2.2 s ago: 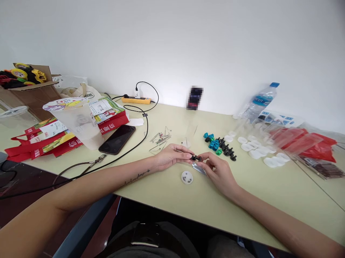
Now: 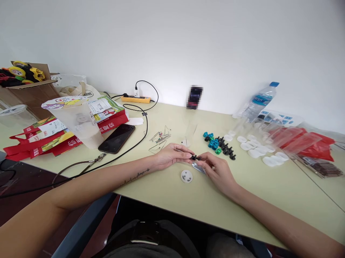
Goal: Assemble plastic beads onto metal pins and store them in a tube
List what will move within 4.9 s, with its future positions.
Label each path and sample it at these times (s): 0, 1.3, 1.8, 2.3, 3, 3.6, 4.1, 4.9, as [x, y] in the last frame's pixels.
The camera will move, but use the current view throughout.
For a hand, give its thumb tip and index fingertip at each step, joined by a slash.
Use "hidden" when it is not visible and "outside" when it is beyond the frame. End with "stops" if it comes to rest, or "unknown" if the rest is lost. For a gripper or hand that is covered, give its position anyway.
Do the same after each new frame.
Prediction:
right hand: [225, 164]/[224, 167] [224, 164]/[224, 165] [225, 165]/[224, 165] [225, 165]/[225, 164] [224, 164]/[224, 166] [228, 162]/[223, 158] [229, 161]/[222, 161] [232, 161]/[224, 158]

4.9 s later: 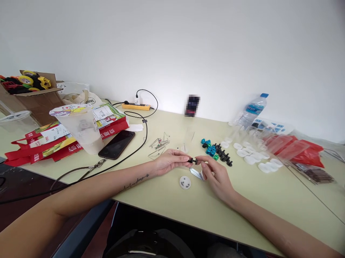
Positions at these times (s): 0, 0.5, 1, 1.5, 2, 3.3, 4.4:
right hand: [229, 167]/[221, 164] [227, 168]/[225, 160] [225, 169]/[227, 171] [225, 169]/[223, 171] [222, 170]/[222, 166] [223, 169]/[220, 168] [224, 168]/[221, 164]

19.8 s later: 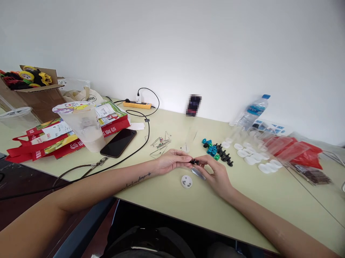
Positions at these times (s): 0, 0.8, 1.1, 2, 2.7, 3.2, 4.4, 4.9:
metal pin with black plastic beads: [194, 162] [194, 158] [193, 159] [198, 156] [194, 159] stops
right hand: [224, 170]/[220, 166] [225, 167]/[223, 163] [224, 167]/[222, 163] [228, 166]/[226, 159] [224, 167]/[221, 163] stops

